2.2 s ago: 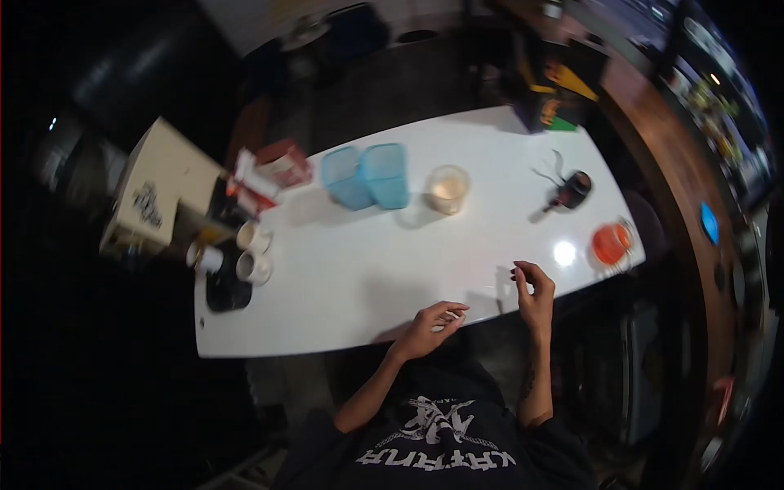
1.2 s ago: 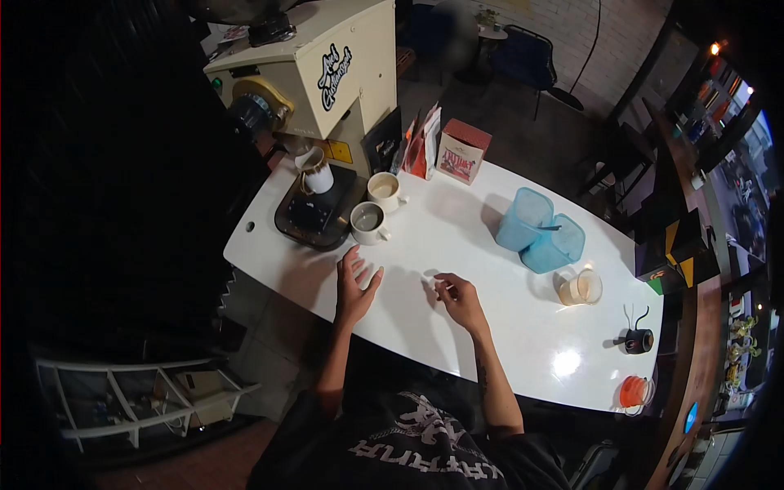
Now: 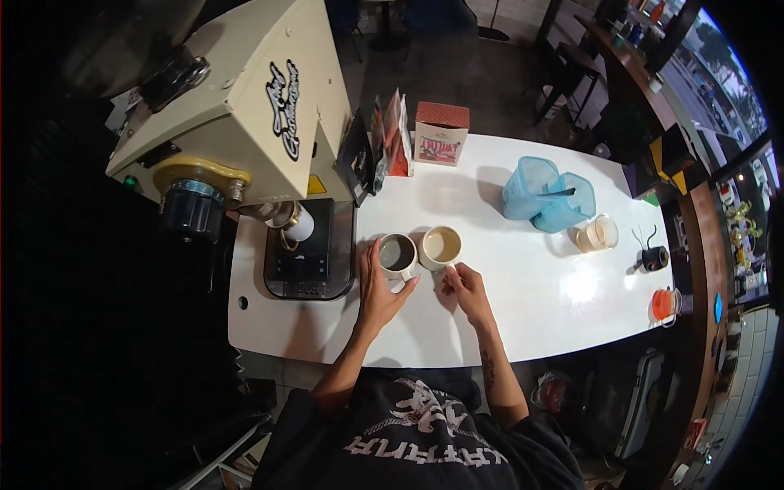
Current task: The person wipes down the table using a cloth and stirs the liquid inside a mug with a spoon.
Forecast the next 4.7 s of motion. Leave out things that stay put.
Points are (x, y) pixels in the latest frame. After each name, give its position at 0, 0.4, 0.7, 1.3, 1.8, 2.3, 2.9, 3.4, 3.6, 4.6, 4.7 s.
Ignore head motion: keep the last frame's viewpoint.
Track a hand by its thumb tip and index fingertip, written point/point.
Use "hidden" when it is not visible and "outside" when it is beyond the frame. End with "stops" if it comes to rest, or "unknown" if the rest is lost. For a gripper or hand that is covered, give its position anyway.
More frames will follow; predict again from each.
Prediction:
white mug with grey interior: (396, 255) (416, 267) (412, 267) (374, 261) stops
cream mug: (441, 247) (459, 276) (457, 271) (413, 243) (379, 219) (373, 216) stops
left hand: (415, 278)/(377, 238) (431, 295)/(403, 247) (429, 296)/(399, 249) (394, 286)/(355, 248) (375, 277)/(345, 250) (328, 264)/(313, 249) (455, 303)/(452, 299) (534, 307)/(530, 325) (561, 315)/(557, 325) (642, 257)/(641, 263) (639, 259)/(637, 265)
right hand: (448, 267)/(444, 281) (461, 296)/(447, 307) (462, 289)/(451, 304) (423, 260)/(418, 275) (398, 226)/(399, 241) (407, 227)/(409, 231) (550, 290)/(544, 293) (639, 342)/(639, 340) (655, 336)/(658, 335) (664, 315)/(657, 321) (664, 315)/(657, 321)

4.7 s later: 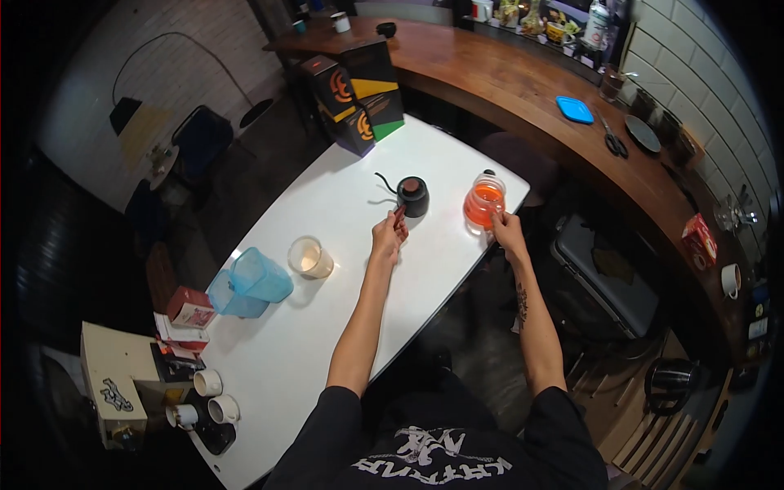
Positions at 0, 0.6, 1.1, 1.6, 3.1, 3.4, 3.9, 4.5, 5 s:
black gooseneck kettle: (413, 197) (375, 284) (310, 335) (288, 341) (291, 323) stops
glass pitcher of orange liquid: (485, 203) (473, 224) (400, 284) (330, 350) stops
metal spoon: hidden (477, 226) (404, 289) (334, 355) hidden hidden hidden hidden hidden
left hand: (390, 210)/(403, 212) (347, 309)/(363, 307) (291, 362)/(306, 359) (269, 364)/(283, 360) outside outside outside outside outside
right hand: (491, 211)/(491, 225) (478, 229)/(483, 244) (415, 291)/(415, 307) (342, 361)/(351, 377) outside outside outside outside outside

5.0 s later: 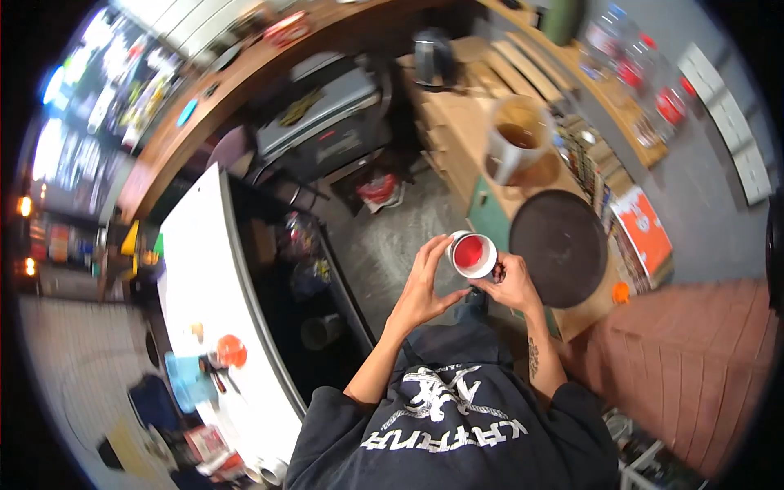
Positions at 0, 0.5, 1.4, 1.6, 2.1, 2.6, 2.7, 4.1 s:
white mug of red liquid: (472, 255) (266, 383) (234, 394) (232, 389) stops
metal spoon: hidden hidden (213, 353) (210, 351) (196, 353) (213, 386) (217, 386) (222, 388)
left hand: (464, 291)/(450, 238) (286, 382)/(254, 370) (243, 385)/(226, 388) (241, 380)/(224, 383) (243, 378)/(226, 379) (243, 378)/(226, 378) (246, 379)/(227, 378) (249, 381)/(229, 380)
right hand: (469, 281)/(480, 262) (282, 392)/(283, 381) (214, 355)/(218, 350) (211, 350)/(213, 348) (194, 343)/(194, 343) (214, 380)/(210, 379) (222, 382)/(216, 381) (228, 385)/(222, 386)

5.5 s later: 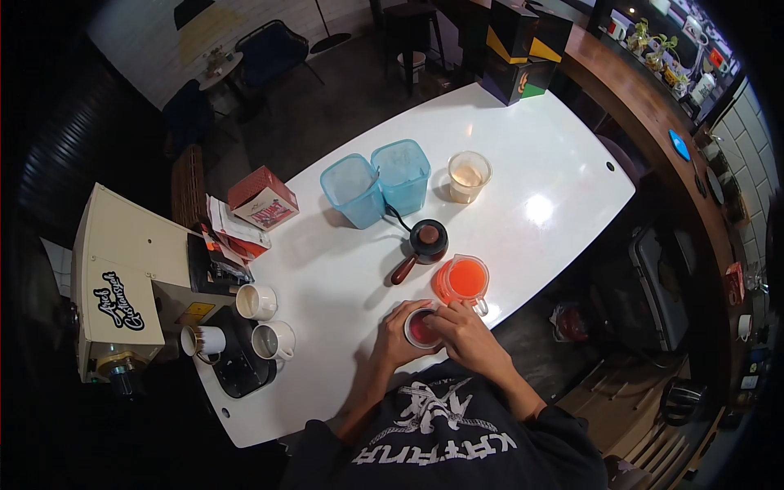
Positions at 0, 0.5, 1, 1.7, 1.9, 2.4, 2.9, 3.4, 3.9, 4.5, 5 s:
right hand: (446, 340)/(432, 323) (449, 338)/(433, 326) (449, 346)/(434, 335) (449, 345)/(436, 335) (441, 336)/(427, 324) (451, 345)/(434, 333) (442, 352)/(424, 343) (437, 345)/(427, 332) (443, 340)/(428, 324) (441, 344)/(430, 329) (444, 336)/(428, 321)

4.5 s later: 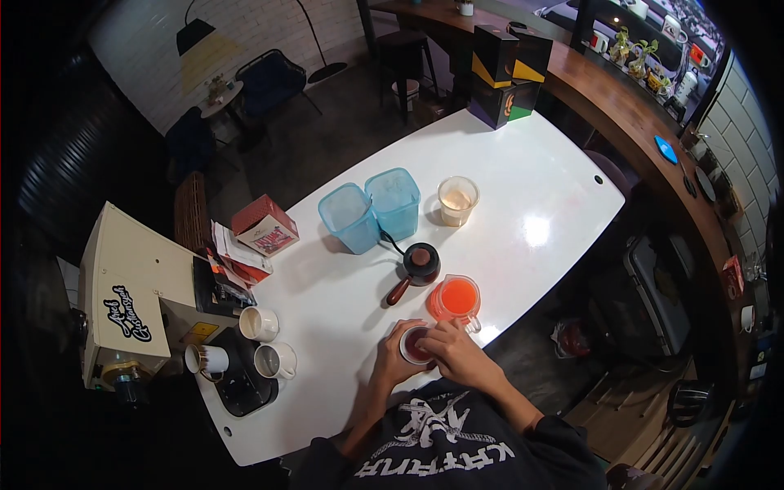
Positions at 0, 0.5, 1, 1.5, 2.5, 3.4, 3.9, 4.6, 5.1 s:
left hand: (437, 360)/(422, 323) (438, 359)/(423, 323) (438, 359)/(423, 323) (437, 361)/(423, 324) (436, 360)/(422, 324) (437, 359)/(423, 324) (438, 359)/(423, 323) (419, 379)/(406, 343) (419, 380)/(403, 344)

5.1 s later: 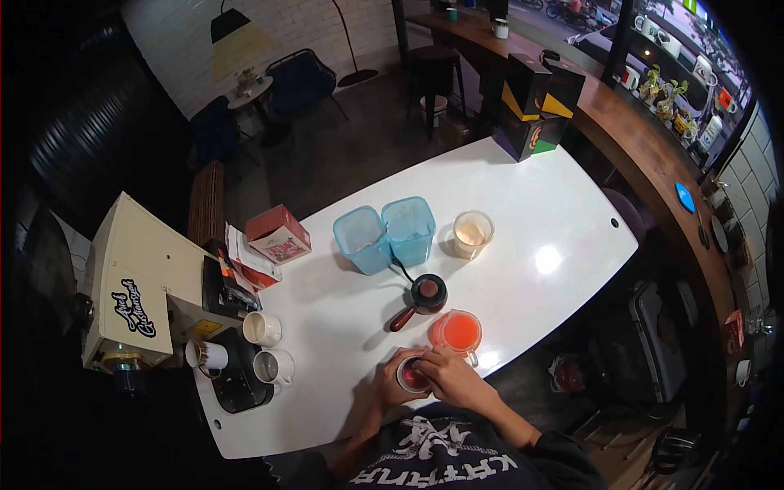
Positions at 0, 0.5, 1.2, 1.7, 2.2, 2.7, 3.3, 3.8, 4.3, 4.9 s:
white mug of red liquid: (413, 375) (413, 374) (413, 374) (412, 373) (407, 363) (403, 357) stops
metal spoon: hidden (418, 368) (417, 368) (416, 368) (412, 356) (410, 358) (408, 351) hidden hidden hidden
left hand: (411, 406)/(401, 370) (433, 390)/(424, 354) (432, 387)/(423, 354) (431, 385)/(421, 353) (426, 376)/(412, 345) (427, 371)/(412, 339) stops
right hand: (429, 378)/(418, 365) (435, 378)/(423, 364) (430, 385)/(416, 372) (433, 380)/(419, 365) (429, 370)/(415, 356) (427, 372)/(414, 357) (423, 363)/(411, 347) (420, 368)/(409, 355) stops

